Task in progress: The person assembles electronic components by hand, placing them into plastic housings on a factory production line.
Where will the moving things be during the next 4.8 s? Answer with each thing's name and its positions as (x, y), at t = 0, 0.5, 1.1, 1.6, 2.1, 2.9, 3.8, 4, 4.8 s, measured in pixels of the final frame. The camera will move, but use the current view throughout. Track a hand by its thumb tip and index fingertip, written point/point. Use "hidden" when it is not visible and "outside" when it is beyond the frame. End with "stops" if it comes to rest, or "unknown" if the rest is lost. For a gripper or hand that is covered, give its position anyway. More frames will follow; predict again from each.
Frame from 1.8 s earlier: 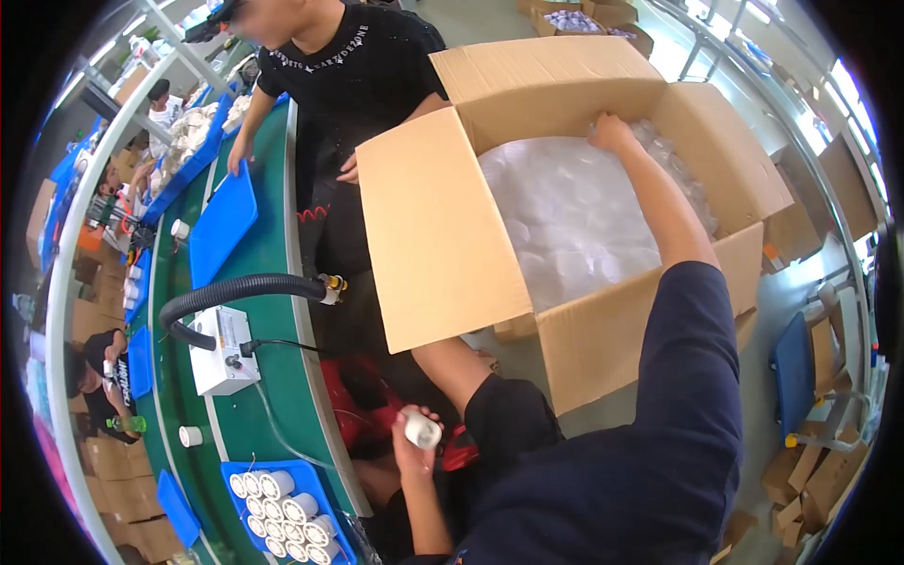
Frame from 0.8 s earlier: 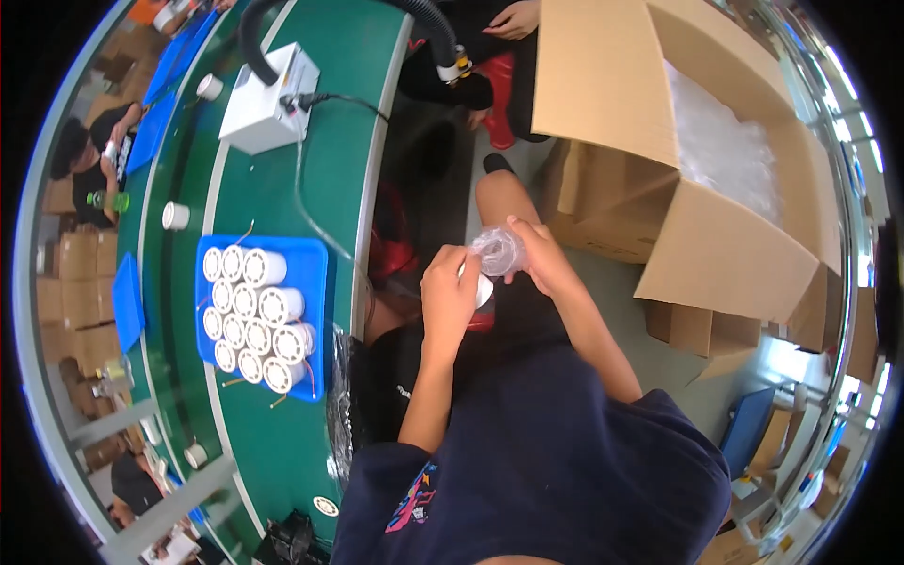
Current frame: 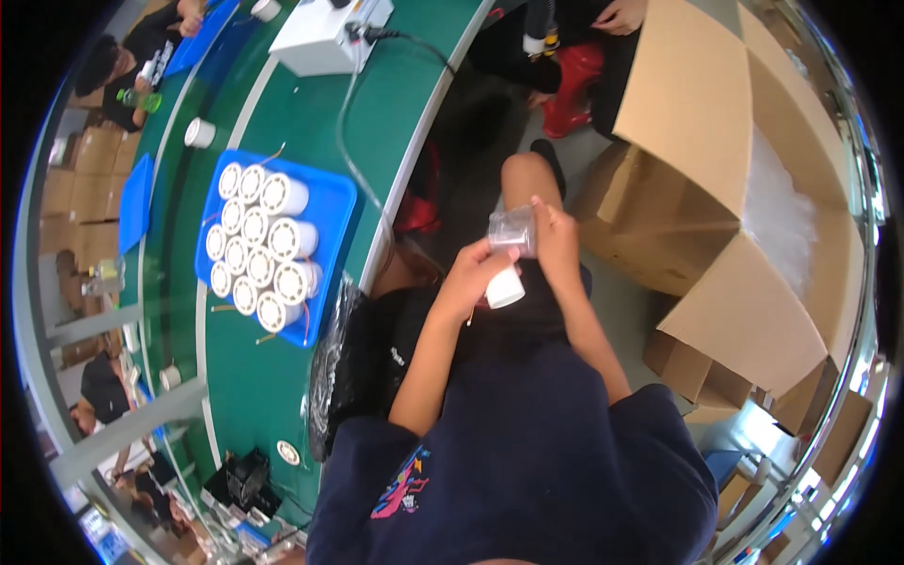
white cylindrical component with wires: (501, 285) (464, 304) (495, 408) (424, 327) (505, 141) (517, 95) (502, 121) (525, 96) (549, 99)
clear plastic cup housing: (513, 233) (481, 259) (510, 336) (413, 266) (563, 174) (584, 127) (538, 94) (562, 100) (580, 103)
small clear plastic bag: (513, 229) (499, 265) (372, 409) hidden hidden hidden hidden hidden hidden
left hand: (515, 256)/(518, 254) (466, 268)/(474, 264) (519, 388)/(526, 379) (419, 293)/(427, 289) (503, 103)/(515, 115) (509, 79)/(528, 85) (488, 104)/(498, 112) (510, 83)/(529, 91) (534, 82)/(541, 92)
right hand: (536, 199)/(528, 220) (506, 279)/(502, 268) (392, 394)/(379, 392) (428, 316)/(423, 323) (571, 167)/(559, 161) (606, 125)/(587, 118) (560, 84)/(551, 85) (586, 99)/(560, 98) (603, 98)/(583, 98)

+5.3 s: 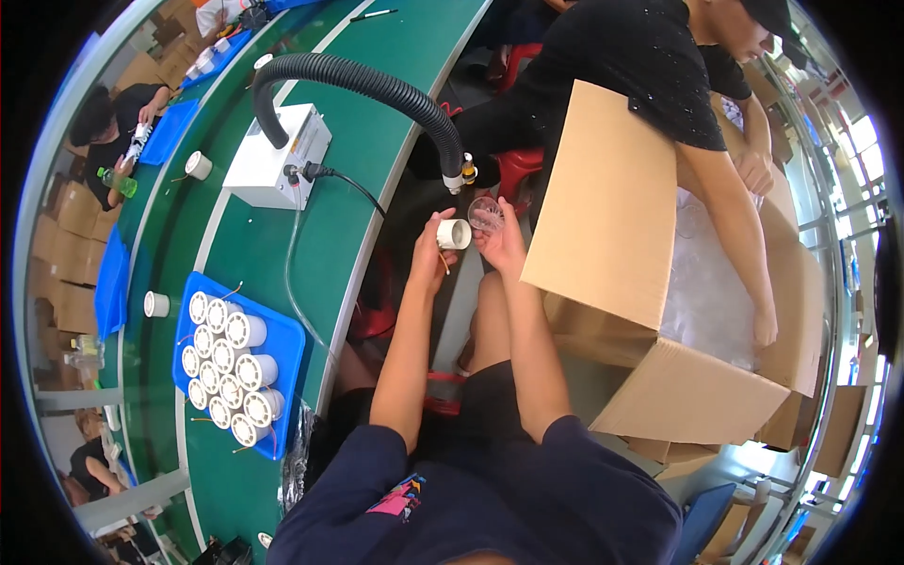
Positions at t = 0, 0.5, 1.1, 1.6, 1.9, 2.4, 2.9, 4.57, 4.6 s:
white cylindrical component with wires: (453, 234) (429, 302) (411, 339) (416, 354) (413, 361) (385, 353) (398, 363) (411, 381) (411, 381)
clear plastic cup housing: (486, 216) (474, 209) (480, 321) (435, 348) (438, 354) (462, 338) (439, 348) hidden hidden
left hand: (437, 214)/(457, 212) (420, 293)/(417, 280) (398, 329)/(404, 317) (401, 332)/(415, 347) (414, 380)/(410, 340) (401, 375)/(377, 335) (410, 386)/(383, 344) (421, 394)/(403, 340) (421, 393)/(403, 340)
right hand: (507, 197)/(487, 207) (491, 194)/(477, 195) (492, 315)/(483, 296) (435, 359)/(430, 329) (440, 346)/(429, 331) (464, 338)/(466, 309) (441, 346)/(445, 322) (428, 355)/(401, 378) (429, 355)/(403, 376)

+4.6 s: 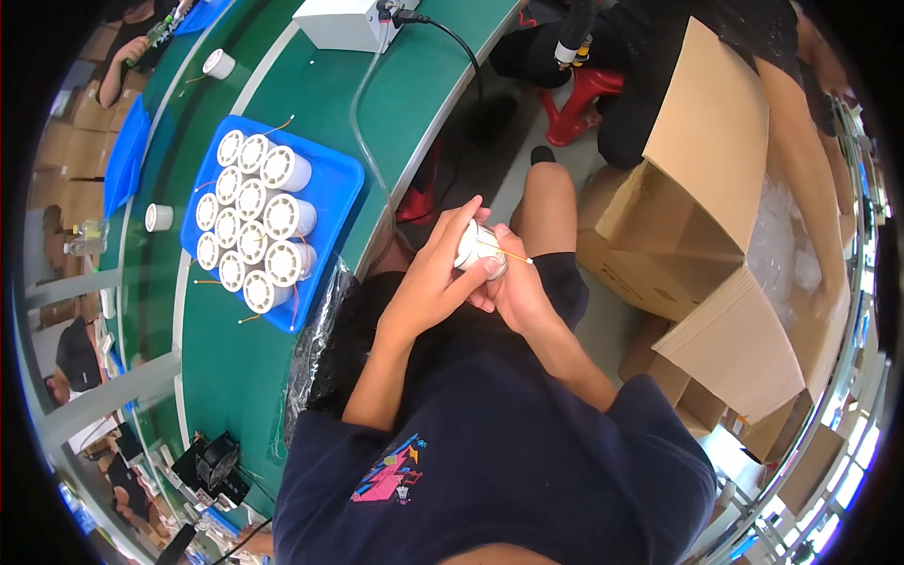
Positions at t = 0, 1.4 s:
white cylindrical component with wires: (479, 250) (457, 220)
left hand: (492, 263)/(483, 198) (436, 197)/(448, 168)
right hand: (502, 225)/(466, 245) (473, 260)/(475, 174)

